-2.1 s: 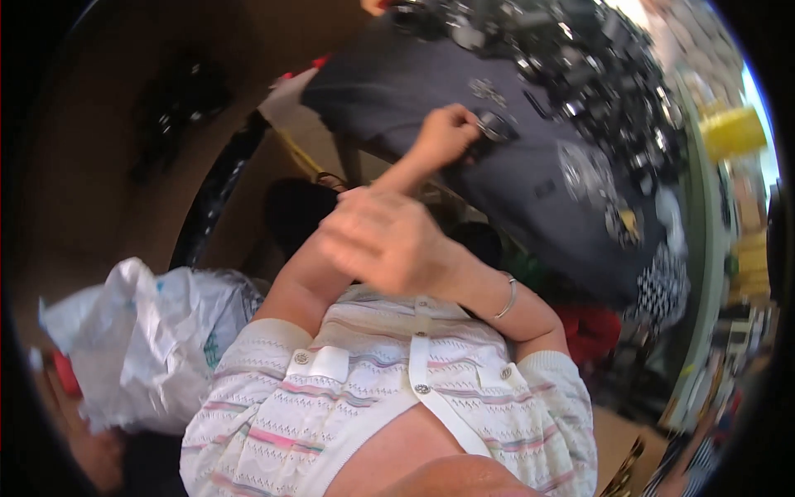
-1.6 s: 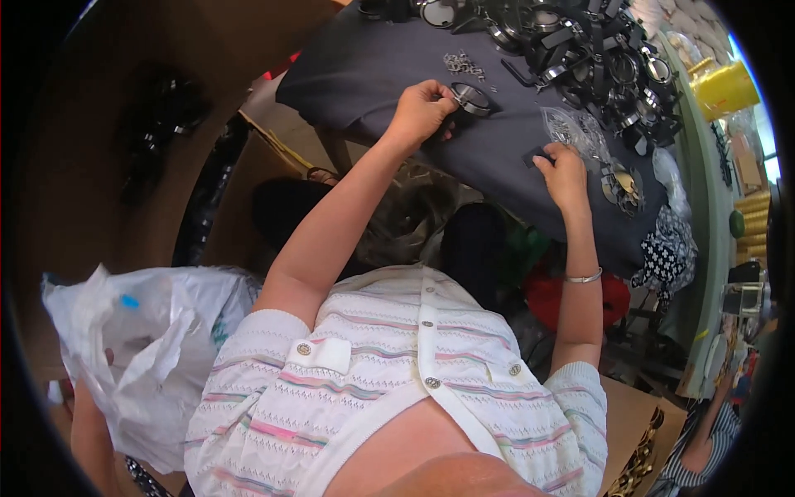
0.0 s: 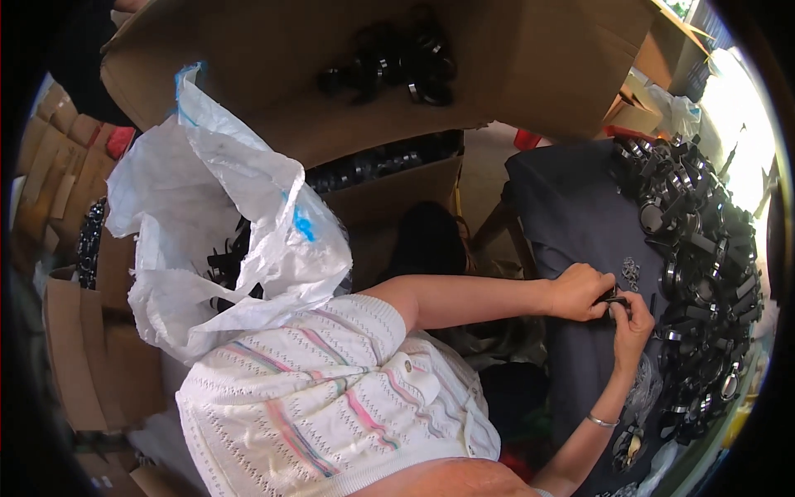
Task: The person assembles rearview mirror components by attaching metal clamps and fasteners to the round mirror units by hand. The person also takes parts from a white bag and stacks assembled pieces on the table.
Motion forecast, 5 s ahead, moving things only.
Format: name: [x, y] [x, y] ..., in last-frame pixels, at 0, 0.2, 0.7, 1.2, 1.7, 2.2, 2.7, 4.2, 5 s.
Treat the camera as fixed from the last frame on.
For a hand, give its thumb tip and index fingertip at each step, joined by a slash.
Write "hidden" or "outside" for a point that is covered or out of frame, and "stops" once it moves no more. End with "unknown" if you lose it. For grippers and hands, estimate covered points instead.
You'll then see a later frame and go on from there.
round black and chrome unit with handle: [615, 302] [613, 298] [608, 292] [606, 289] [662, 343] [744, 350] hidden hidden hidden
left hand: [601, 305]/[602, 288] [602, 300]/[599, 285] [601, 296]/[598, 280] [600, 274]/[595, 267] [625, 349]/[634, 345] [601, 317]/[591, 314] [601, 299]/[599, 295] [614, 278]/[618, 269] [605, 298]/[617, 288]
right hand: [615, 304]/[620, 297] [617, 297]/[621, 291] [609, 293]/[615, 288] [602, 366]/[610, 370] [619, 349]/[621, 356] [741, 345]/[739, 348] [624, 318]/[628, 313] [591, 316]/[591, 327] [633, 464]/[637, 455]

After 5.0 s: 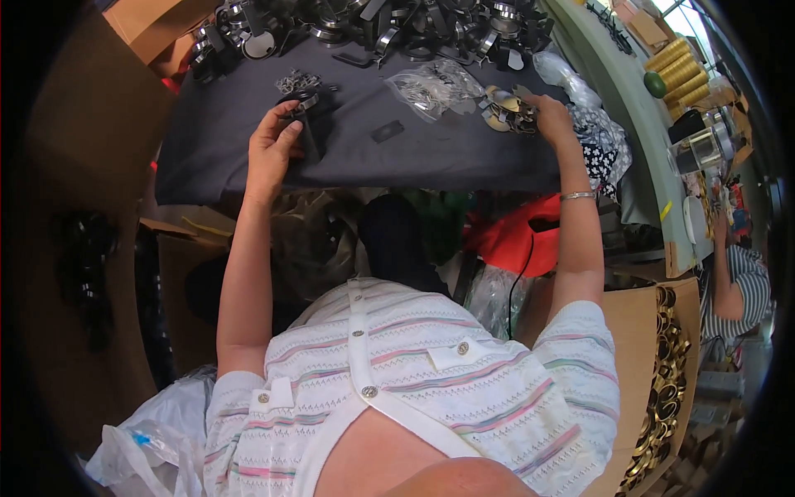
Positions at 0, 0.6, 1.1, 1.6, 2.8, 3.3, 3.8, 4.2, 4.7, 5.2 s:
round metal disc: [523, 96] [398, 64] [304, 100] [302, 105] [306, 104] stops
right hand: [541, 104]/[532, 98] [428, 62]/[426, 56] [314, 105]/[313, 102] [309, 121]/[307, 118] [319, 55]/[318, 55] [327, 54]/[330, 53] [314, 79]/[316, 79] [311, 112]/[310, 109] [308, 113]/[308, 112] [430, 93]/[430, 93]

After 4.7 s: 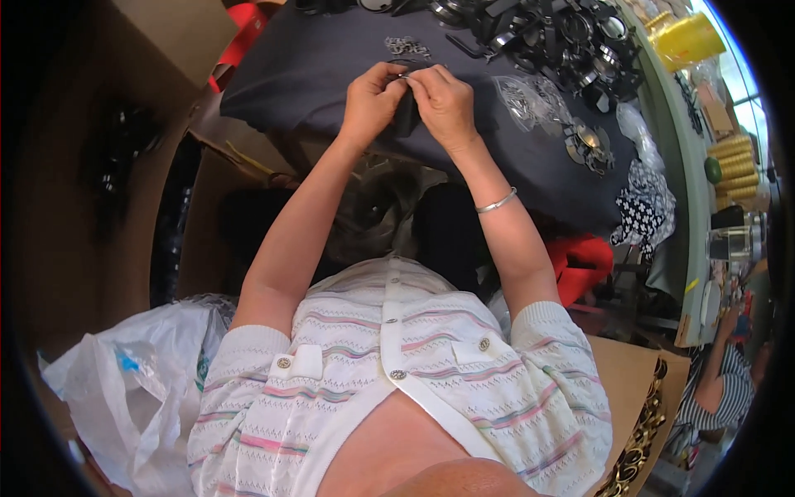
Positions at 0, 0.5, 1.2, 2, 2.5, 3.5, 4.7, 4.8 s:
small black rectangular piece: hidden [482, 126] [482, 126] [482, 126] [482, 126] [482, 126] [426, 82] [421, 75]
left hand: [403, 81]/[405, 75] [402, 81]/[404, 76] [404, 82]/[408, 76] [398, 82]/[403, 74] [398, 83]/[403, 75] [403, 83]/[408, 74] [394, 77]/[391, 80] [394, 75]/[390, 79]
right hand: [415, 79]/[417, 78] [524, 105]/[524, 105] [529, 102]/[527, 98] [419, 84]/[419, 83] [419, 85]/[420, 87] [415, 89]/[427, 76] [413, 86]/[415, 77] [408, 81]/[410, 69]

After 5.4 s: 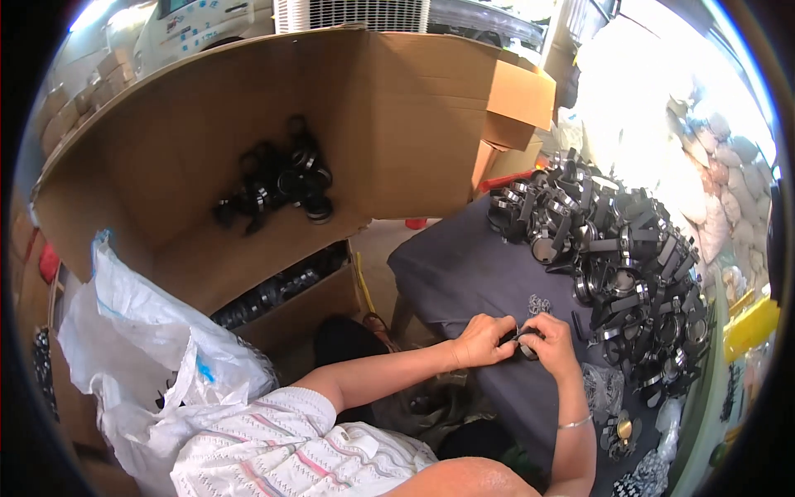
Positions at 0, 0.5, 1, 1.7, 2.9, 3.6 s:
round black and chrome unit with handle: [523, 338] [528, 330] [564, 369] [705, 272] hidden hidden
round black and chrome unit with handle: hidden hidden hidden hidden [326, 199] [454, 238]
left hand: [512, 343]/[509, 333] [512, 325]/[508, 317] [555, 360]/[551, 363] [535, 356]/[530, 350] [315, 203]/[316, 198] [429, 211]/[441, 226]
right hand: [524, 338]/[527, 331] [533, 335]/[539, 333] [560, 372]/[583, 356] [698, 282]/[702, 276] [541, 369]/[547, 364] [510, 353]/[519, 337]

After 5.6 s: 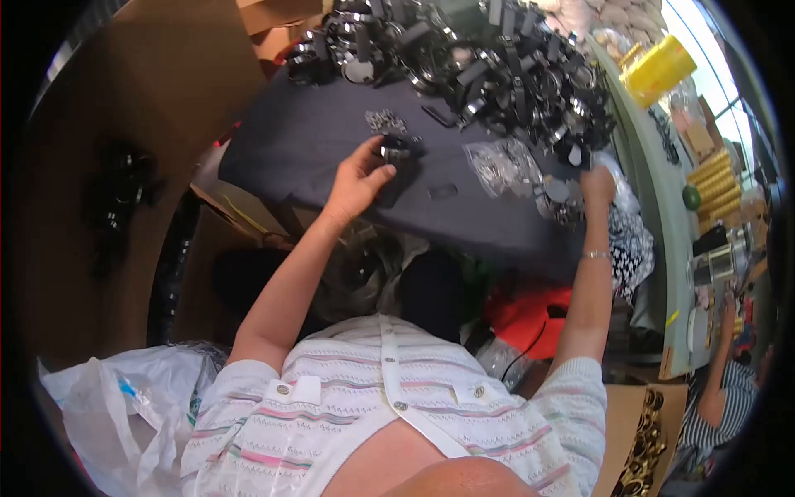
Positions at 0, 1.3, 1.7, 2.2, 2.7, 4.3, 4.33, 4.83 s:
round metal disc: [558, 191] [394, 142] stops
left hand: [393, 166]/[384, 136] [401, 166]/[399, 141] [390, 157]/[394, 151] stops
right hand: [586, 172]/[590, 173] [407, 156]/[403, 150] [417, 125]/[418, 124] [416, 120]/[418, 117] [433, 129]/[433, 129] [490, 165]/[490, 164] [497, 168]/[496, 167] [499, 177]/[497, 174]

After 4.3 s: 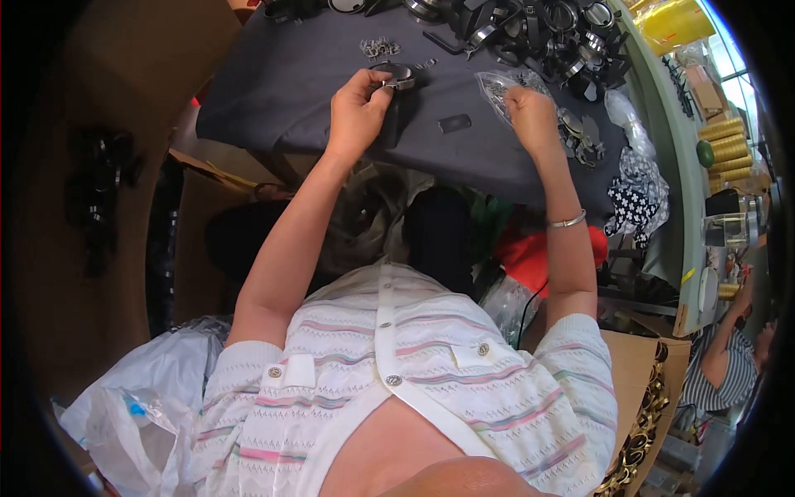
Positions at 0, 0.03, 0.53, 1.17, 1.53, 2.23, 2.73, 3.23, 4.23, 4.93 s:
small black rectangular piece: [455, 123] [455, 123] [455, 123] [455, 123] [455, 123] hidden hidden hidden [439, 105] hidden
left hand: [387, 87]/[387, 81] [387, 87]/[387, 80] [390, 90]/[390, 83] [391, 86]/[391, 79] [390, 86]/[392, 79] [383, 88]/[387, 81] [381, 86]/[385, 77] [383, 87]/[387, 79] [381, 85]/[377, 84] [381, 102]/[369, 96]
right hand: [501, 97]/[500, 96] [507, 100]/[506, 99] [509, 110]/[507, 106] [503, 106]/[505, 106] [488, 102]/[486, 92] [407, 84]/[406, 84] [404, 82]/[409, 79] [401, 81]/[408, 75] [438, 114]/[432, 104] [393, 93]/[395, 80]

